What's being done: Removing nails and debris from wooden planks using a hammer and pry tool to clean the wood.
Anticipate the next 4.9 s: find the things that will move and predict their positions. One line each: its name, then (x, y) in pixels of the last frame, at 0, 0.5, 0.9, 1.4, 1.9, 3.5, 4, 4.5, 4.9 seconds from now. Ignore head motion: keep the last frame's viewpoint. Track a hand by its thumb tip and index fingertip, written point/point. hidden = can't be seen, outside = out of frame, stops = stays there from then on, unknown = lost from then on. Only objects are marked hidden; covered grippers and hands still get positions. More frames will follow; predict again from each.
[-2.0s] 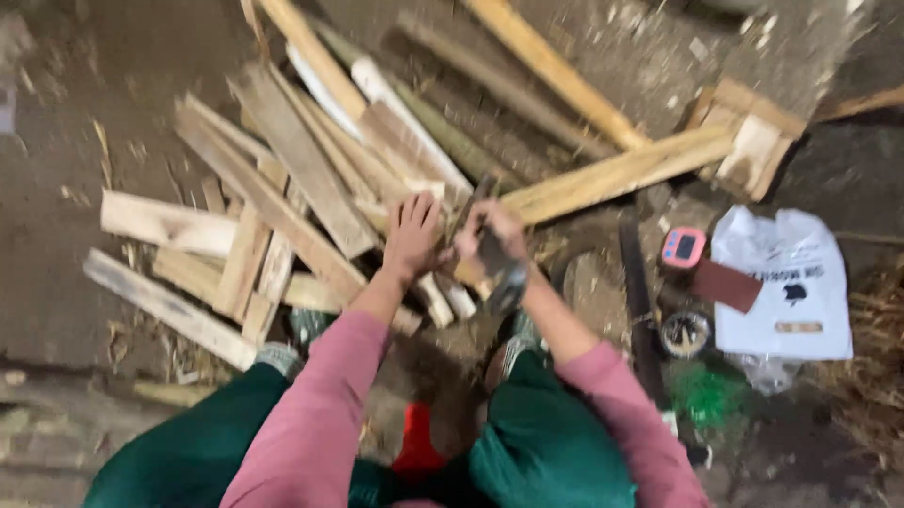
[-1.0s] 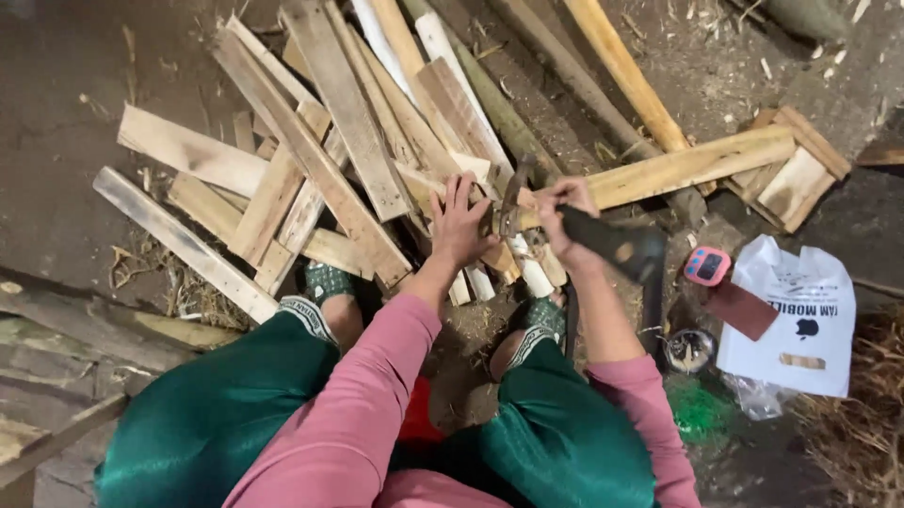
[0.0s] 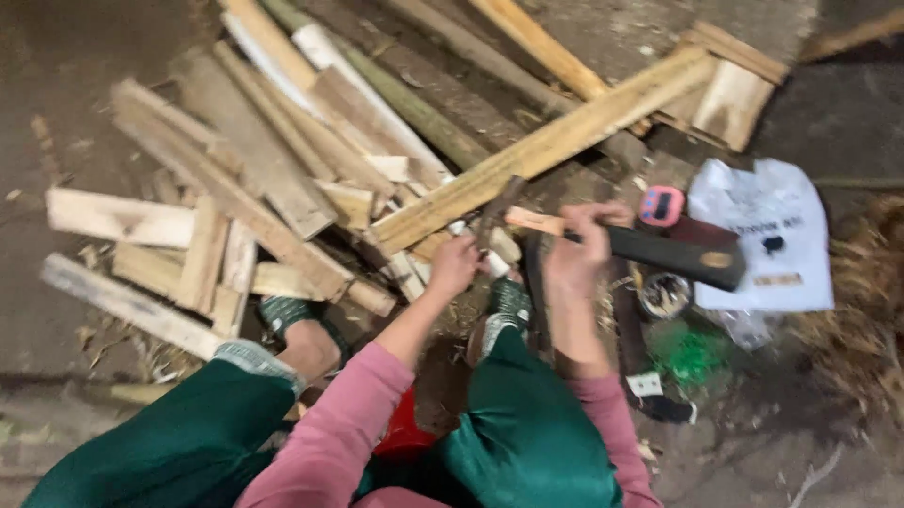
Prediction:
claw hammer with black grip: (610, 240) (540, 255) (512, 284) (530, 296) (540, 265) (414, 264) (497, 155) (509, 254) (496, 242)
long yellowish wooden plank: (544, 148) (544, 148) (544, 148) (567, 163) (561, 148) (548, 138) (544, 124) (565, 166) (530, 194)
left hand: (482, 256)/(488, 239) (593, 291)/(592, 295) (505, 304)/(506, 307) (429, 252)/(412, 223) (443, 256)/(429, 230) (438, 262)/(428, 237) (460, 263)/(433, 228) (455, 250)/(452, 234) (429, 253)/(442, 291)
right hand: (577, 213)/(608, 200) (517, 230)/(522, 234) (499, 265)/(499, 252) (534, 267)/(521, 265) (503, 231)/(503, 180) (397, 247)/(403, 256) (449, 150)/(468, 166) (488, 247)/(489, 257) (491, 257)/(502, 258)

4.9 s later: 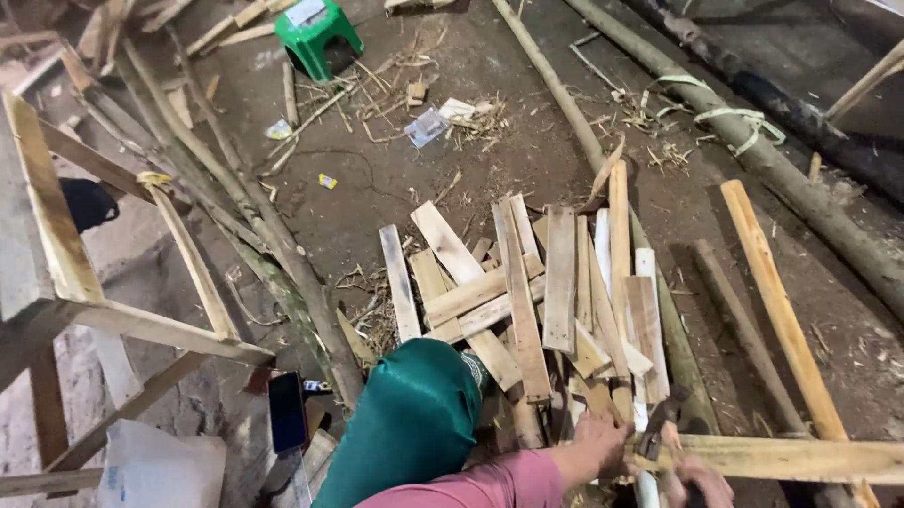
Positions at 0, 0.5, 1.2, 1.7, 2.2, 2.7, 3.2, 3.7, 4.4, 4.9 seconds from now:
claw hammer with black grip: (678, 463) (670, 465) (719, 423) outside outside (692, 498) (663, 482) (663, 495) (662, 502) (669, 506)
long yellowish wooden plank: (777, 457) (815, 460) (791, 490) (836, 455) (832, 471) outside (835, 430) (841, 450) (844, 472) (833, 463)
left hand: (637, 420)/(614, 454) (645, 470)/(636, 431) (645, 485)/(637, 447) (636, 446)/(633, 409) (631, 472)/(626, 434) (631, 452)/(617, 426) (625, 430)/(610, 422) (633, 426)/(621, 416) (610, 438)/(610, 425) (615, 435)/(605, 431)
right hand: (663, 469)/(674, 479) (645, 453)/(653, 465) (703, 414)/(704, 423) (689, 494)/(683, 467) (672, 465)/(678, 435) (681, 490)/(680, 463) (655, 475)/(654, 458) (668, 493)/(657, 463) (658, 499)/(653, 470) outside/(656, 472)

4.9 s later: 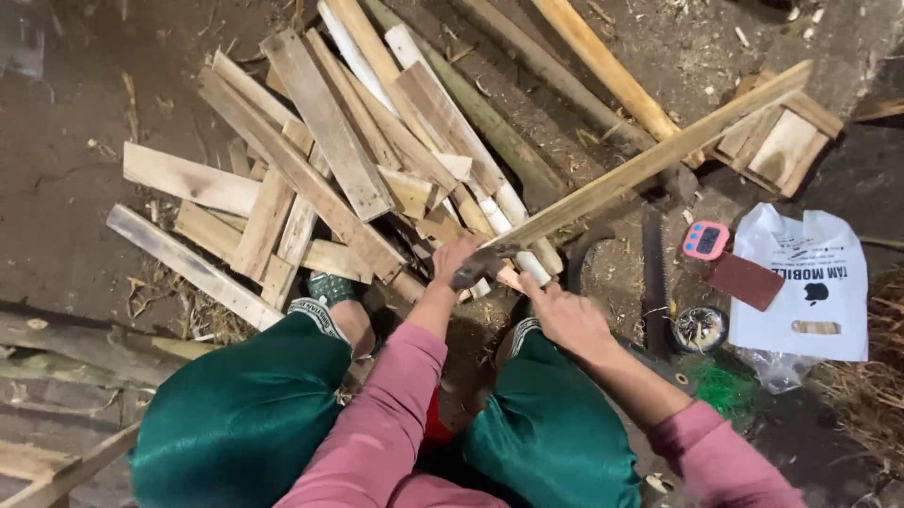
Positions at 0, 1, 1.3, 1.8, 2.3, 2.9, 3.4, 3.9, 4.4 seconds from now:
claw hammer with black grip: (544, 296) (523, 285) (522, 279) (515, 274) (541, 290) (540, 292) (549, 305) (553, 306) (552, 298)
long yellowish wooden plank: (643, 165) (659, 183) (641, 181) (612, 134) (648, 169) (671, 200) (672, 216) (675, 208) (630, 183)
left hand: (485, 258)/(479, 258) (493, 252)/(485, 230) (499, 264)/(488, 229) (495, 258)/(473, 231) (489, 261)/(477, 221) (474, 258)/(482, 230) (488, 261)/(488, 240) (487, 259)/(475, 237) (477, 256)/(462, 225)
right hand: (540, 304)/(521, 277) (519, 289)/(519, 262) (520, 284)/(519, 255) (504, 275)/(506, 246) (526, 276)/(531, 255) (532, 285)/(537, 259) (539, 290)/(546, 266) (542, 282)/(547, 257) (531, 261)/(535, 239)

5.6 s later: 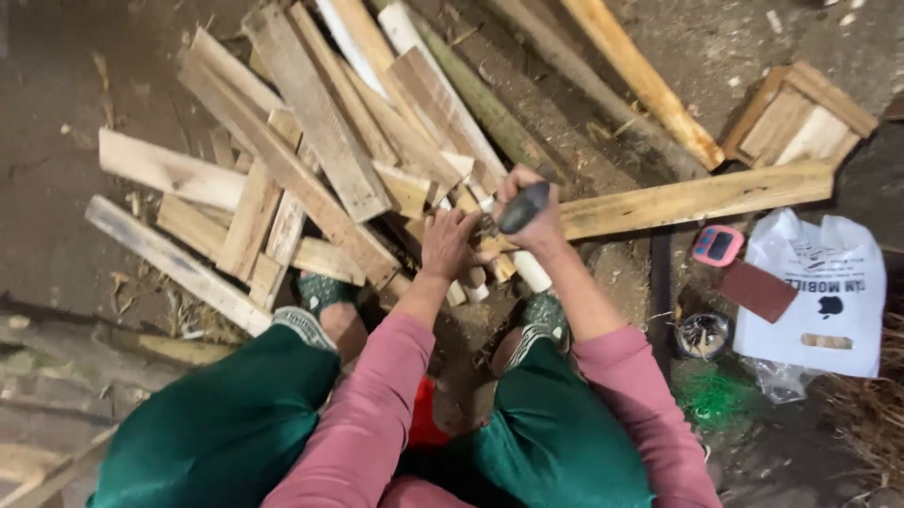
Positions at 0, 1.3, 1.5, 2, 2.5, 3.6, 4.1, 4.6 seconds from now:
claw hammer with black grip: (517, 209) (476, 233) (466, 232) (456, 226) (452, 221) (456, 219) (464, 222) (484, 236)
dark curved sickle: hidden (576, 294) (611, 291) (667, 276) stops
left hand: (493, 260)/(481, 217) (541, 231)/(545, 214) (538, 229)/(539, 214) (526, 222)/(528, 205) (526, 222)/(529, 205) (530, 215)/(532, 201) (538, 214)/(534, 204) (553, 228)/(553, 214)
right hand: (493, 218)/(507, 205) (561, 358)/(578, 344) (583, 351)/(595, 349) (573, 265)/(575, 256) (563, 259)/(562, 261) (564, 257)/(566, 251) (582, 262)/(581, 252) (709, 308)/(715, 309)

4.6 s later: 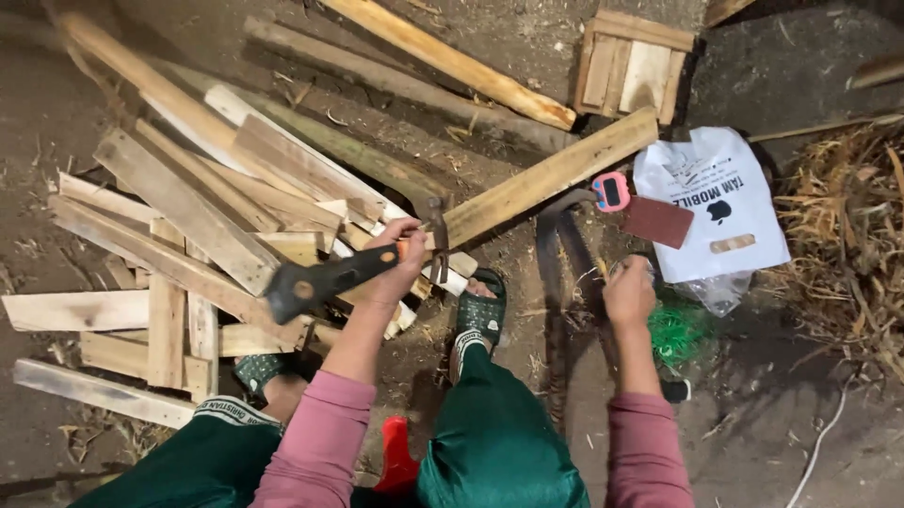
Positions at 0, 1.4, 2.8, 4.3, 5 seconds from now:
claw hammer with black grip: (364, 264) (570, 353) (525, 279) (477, 280) (514, 295)
long yellowish wooden plank: (544, 178) (362, 237) (339, 273) (416, 246) (411, 247)
left hand: (426, 238)/(424, 225) (330, 269)/(322, 227) (329, 224)/(337, 220) (425, 261)/(407, 231) (417, 272)/(398, 234)
right hand: (615, 267)/(622, 266) (559, 336)/(552, 323) (505, 257)/(502, 236) (450, 262)/(452, 241) (485, 292)/(485, 273)

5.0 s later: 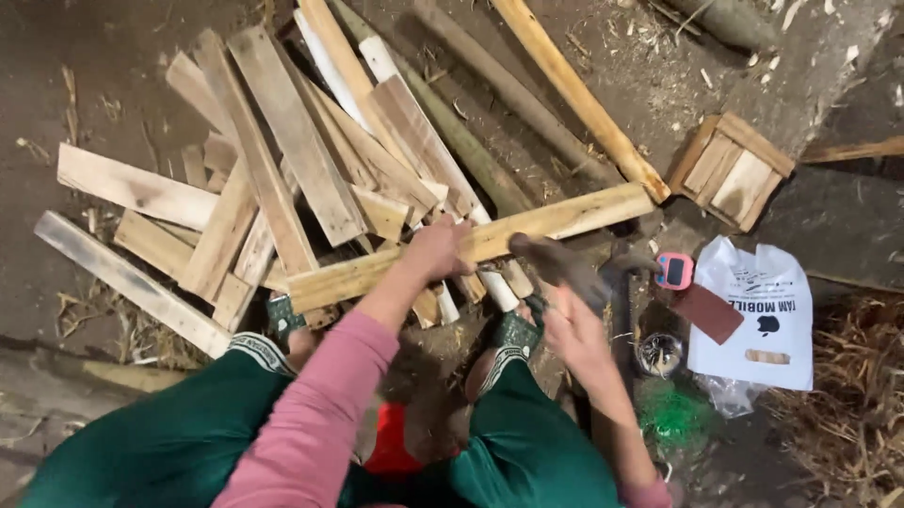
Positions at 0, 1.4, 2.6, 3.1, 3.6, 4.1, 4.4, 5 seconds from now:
claw hammer with black grip: (576, 325) (539, 283) (511, 249) (496, 239) (544, 276) (538, 273) (529, 281) (521, 292)
long yellowish wooden plank: (473, 244) (482, 228) (484, 232) (483, 229) (472, 233) (478, 231) (468, 228) (469, 227)
left hand: (470, 270)/(462, 227) (474, 244)/(462, 230) (491, 259)/(465, 229) (489, 248)/(466, 224) (490, 249)/(458, 226) (463, 222)/(464, 214) (463, 235)/(462, 219) (468, 236)/(463, 219)
right hand: (550, 313)/(550, 294) (512, 234)/(512, 222) (474, 228)/(490, 235) (478, 197)/(480, 231) (522, 213)/(529, 200) (503, 246)/(513, 252) (500, 262)/(506, 254) (501, 270)/(501, 259)

